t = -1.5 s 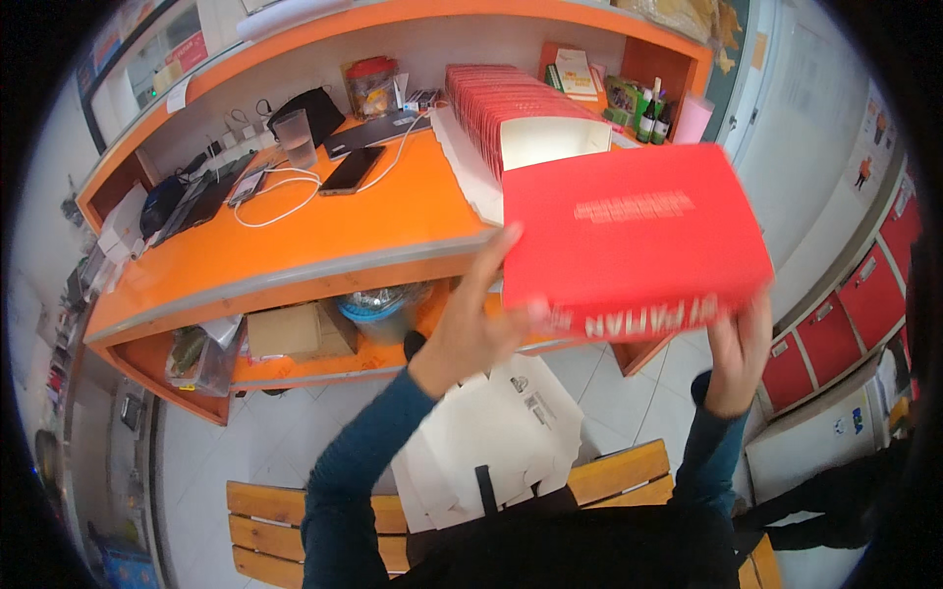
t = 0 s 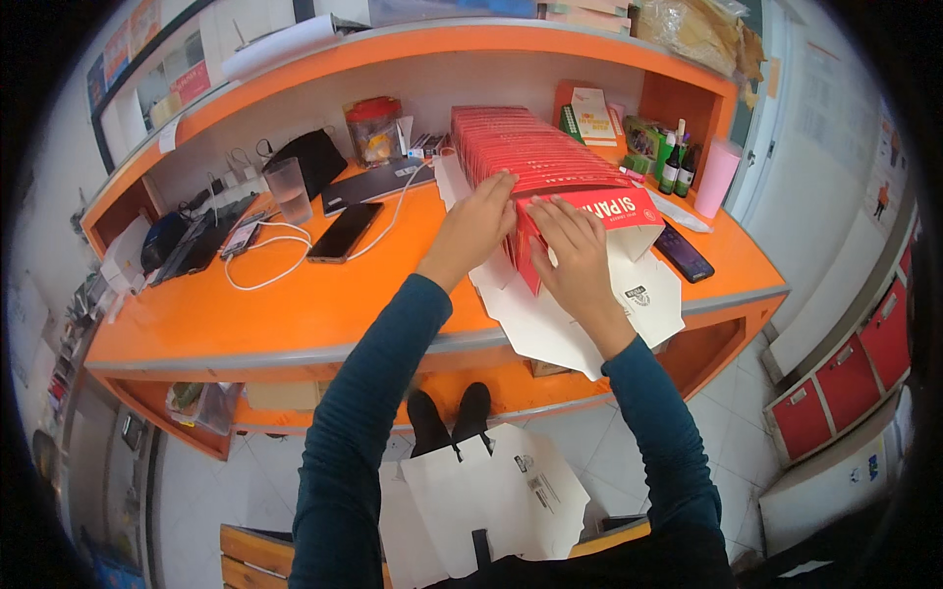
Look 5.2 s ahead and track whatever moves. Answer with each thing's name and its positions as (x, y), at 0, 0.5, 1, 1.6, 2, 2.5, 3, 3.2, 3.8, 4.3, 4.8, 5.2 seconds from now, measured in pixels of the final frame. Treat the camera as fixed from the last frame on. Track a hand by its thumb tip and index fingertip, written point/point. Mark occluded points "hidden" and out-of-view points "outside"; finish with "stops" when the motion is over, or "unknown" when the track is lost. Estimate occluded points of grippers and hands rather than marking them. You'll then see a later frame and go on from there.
red and white cardboard food box: (589, 250) (579, 252) (557, 248) (571, 243) stops
red and white cardboard food box: (498, 498) (498, 498) (498, 498) (498, 498) (477, 506) (481, 502) (474, 483) (483, 450) (492, 425) (481, 478) (456, 457) (472, 476)
left hand: (509, 206)/(511, 176) (525, 219)/(513, 178) (496, 215)/(499, 176) (526, 287)/(514, 248) outside/(420, 567) (421, 580)/(414, 557) (441, 510)/(435, 496) (464, 522)/(461, 499) (463, 512)/(482, 490) (456, 547)/(461, 519) (449, 546)/(470, 532) (388, 495)/(380, 472)
right hand: (532, 241)/(532, 206) (638, 203)/(651, 190) (610, 213)/(628, 186) (599, 222)/(616, 178) (465, 586)/(444, 565) (465, 534)/(473, 535) (454, 475)/(450, 467) (450, 476)/(444, 465) (486, 435)/(490, 416) (510, 503)/(508, 481) (479, 529)/(481, 507) (519, 542)/(518, 525)

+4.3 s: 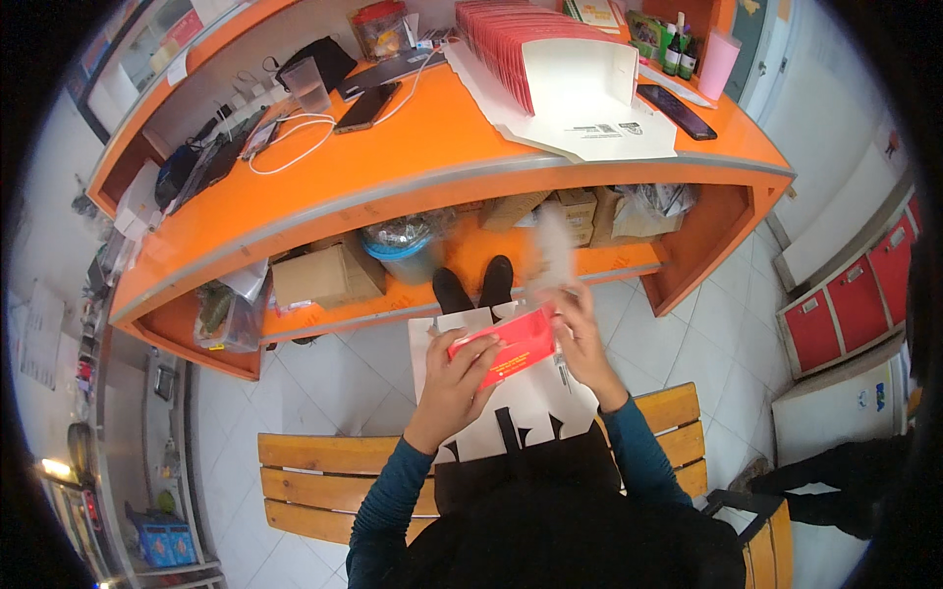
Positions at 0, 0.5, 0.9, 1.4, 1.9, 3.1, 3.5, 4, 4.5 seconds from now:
red and white cardboard food box: (513, 327) (484, 308) (499, 331) (562, 293) (577, 277) (599, 297) (700, 126) (597, 107) (602, 104)
left hand: (494, 382)/(499, 344) (487, 384)/(508, 362) (426, 331)/(416, 315) (541, 409)/(502, 349) (517, 363)/(516, 315) (591, 431)/(613, 374) (611, 179)/(628, 109) (539, 107)/(540, 56) (546, 97)/(545, 52)
right hand: (545, 327)/(542, 303) (515, 366)/(516, 340) (552, 392)/(552, 369) (562, 303)/(532, 283) (567, 289)/(536, 271) (588, 423)/(616, 354) (802, 172)/(776, 149) (648, 60)/(640, 96) (654, 68)/(653, 93)

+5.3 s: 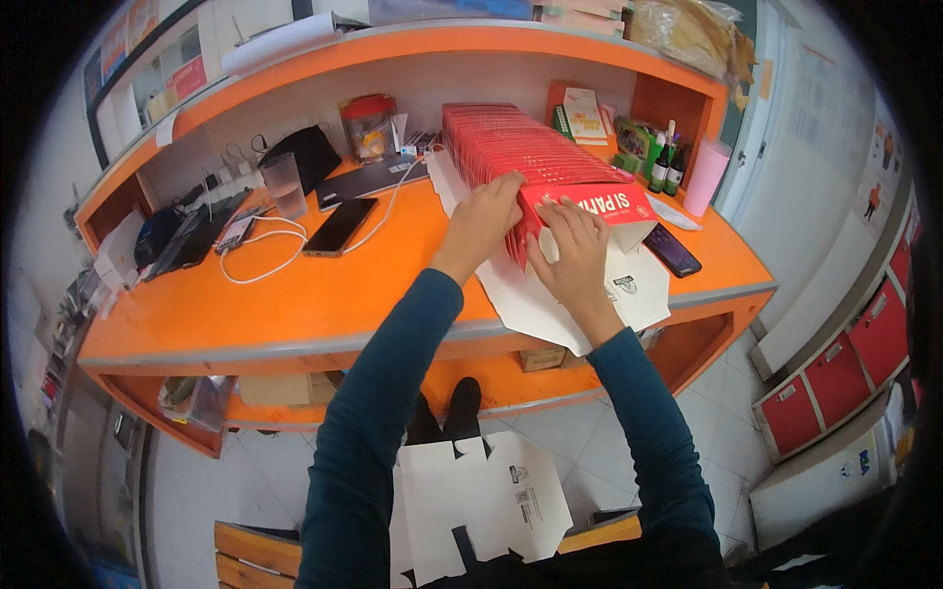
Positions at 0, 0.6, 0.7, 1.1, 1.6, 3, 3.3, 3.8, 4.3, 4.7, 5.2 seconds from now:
red and white cardboard food box: (586, 243) (567, 253) (567, 250) (564, 251) (555, 246) (557, 234) stops
red and white cardboard food box: (474, 504) (474, 504) (474, 504) (474, 504) (474, 504) (454, 514) (453, 498) (465, 500) (489, 515) (484, 495) (483, 487)
left hand: (515, 203)/(519, 179) (514, 219)/(511, 175) (508, 220)/(510, 174) (496, 195)/(494, 177) (493, 176)/(497, 170) (357, 553)/(361, 536) (404, 518)/(397, 513) (423, 525)/(420, 512) (437, 555)/(439, 535) (458, 559)/(472, 547) (462, 556)/(481, 546)
right hand: (534, 237)/(540, 209) (619, 200)/(631, 192) (612, 195)/(626, 187) (606, 200)/(607, 167) (610, 186)/(613, 182) (448, 513)/(443, 513) (429, 509)/(423, 502) (438, 503)/(420, 482) (518, 568)/(541, 543) (503, 536)/(515, 508) (492, 553)/(499, 524)

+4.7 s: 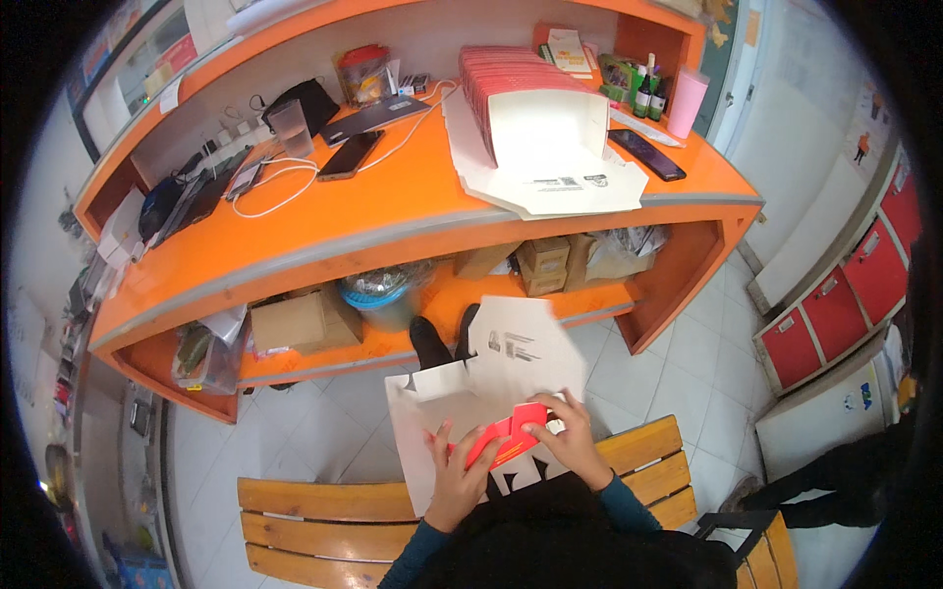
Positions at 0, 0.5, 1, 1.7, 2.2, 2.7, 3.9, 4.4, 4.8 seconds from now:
red and white cardboard food box: (501, 395) (499, 388) (492, 394) (545, 351) (532, 372) (515, 333) (553, 371) (582, 135) (552, 157)
left hand: (482, 459)/(496, 442) (486, 457)/(504, 441) (398, 402)/(394, 382) (523, 438)/(442, 375) (508, 417)/(482, 382) (520, 443)/(469, 375) (530, 482)/(508, 425) (530, 135)/(519, 69) (489, 149)/(482, 103)
right hand: (525, 427)/(533, 397) (515, 451)/(519, 418) (532, 453)/(538, 433) (557, 356)/(521, 340) (522, 393)/(496, 384) (500, 394)/(485, 377) (572, 462)/(595, 370) (666, 97)/(662, 141) (609, 109)/(602, 141)

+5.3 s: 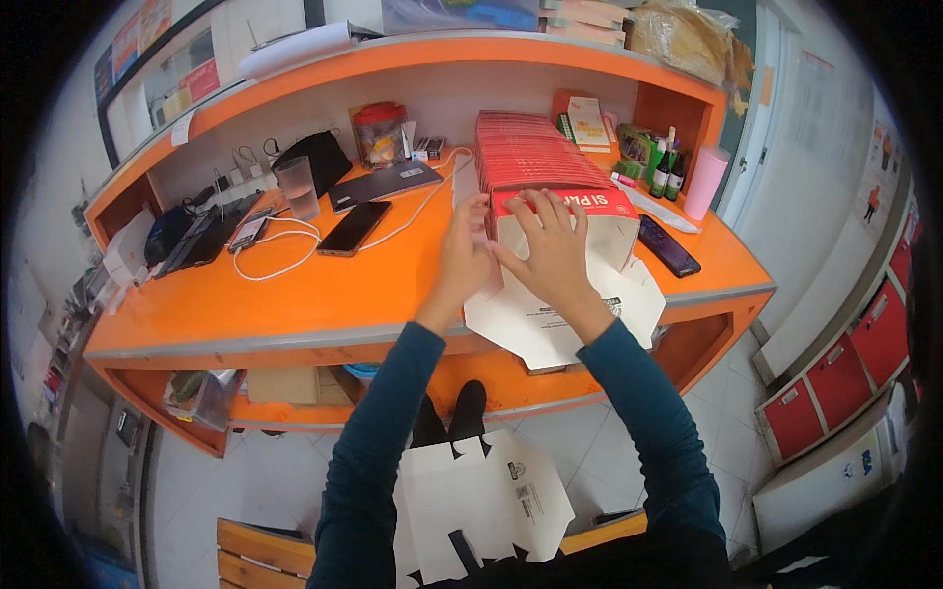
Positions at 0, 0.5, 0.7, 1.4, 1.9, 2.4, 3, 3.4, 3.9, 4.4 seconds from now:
red and white cardboard food box: (567, 265) (561, 257) (560, 254) (549, 253) (560, 249) (563, 250) (564, 246) (555, 246) (557, 243) (563, 246)
left hand: (487, 232)/(486, 192) (491, 212)/(495, 181) (492, 218)/(503, 183) (481, 234)/(498, 196) (489, 194)/(492, 171) (491, 197)/(495, 175) (496, 192)/(501, 178) (504, 204)/(503, 176) (491, 188)/(498, 176) (526, 244)/(497, 184)
right hand: (507, 238)/(519, 200) (511, 219)/(521, 191) (607, 196)/(628, 184) (589, 219)/(603, 197) (499, 231)/(503, 206) (501, 230)/(505, 203) (499, 215)/(506, 190) (606, 199)/(616, 196) (587, 206)/(599, 178) (601, 190)/(611, 173)

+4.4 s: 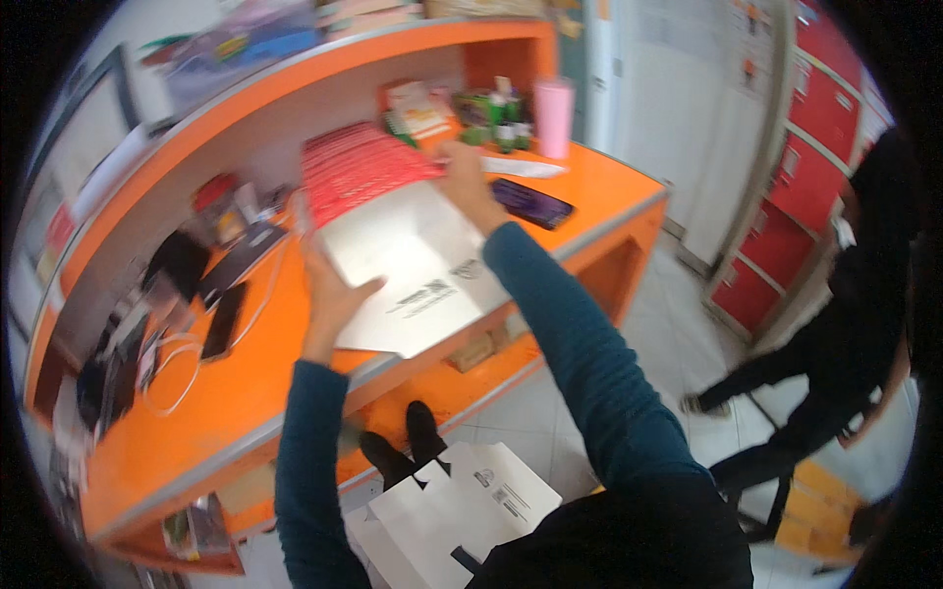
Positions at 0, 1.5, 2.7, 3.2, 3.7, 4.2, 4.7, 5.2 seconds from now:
red and white cardboard food box: (460, 512) (452, 524) (439, 507) (405, 523) (405, 519) (369, 518) (407, 515) (409, 503)
left hand: (372, 270)/(319, 226) outside (430, 569)/(415, 557) (421, 582)/(422, 569) outside (395, 585)/(346, 585) outside/(382, 587) outside/(368, 549)
right hand: (427, 178)/(430, 157) (477, 576)/(470, 571) (473, 528)/(463, 498) (426, 550)/(425, 538) (449, 561)/(429, 543) (459, 587)/(426, 509) (415, 532)/(373, 523) (396, 574)/(370, 537)

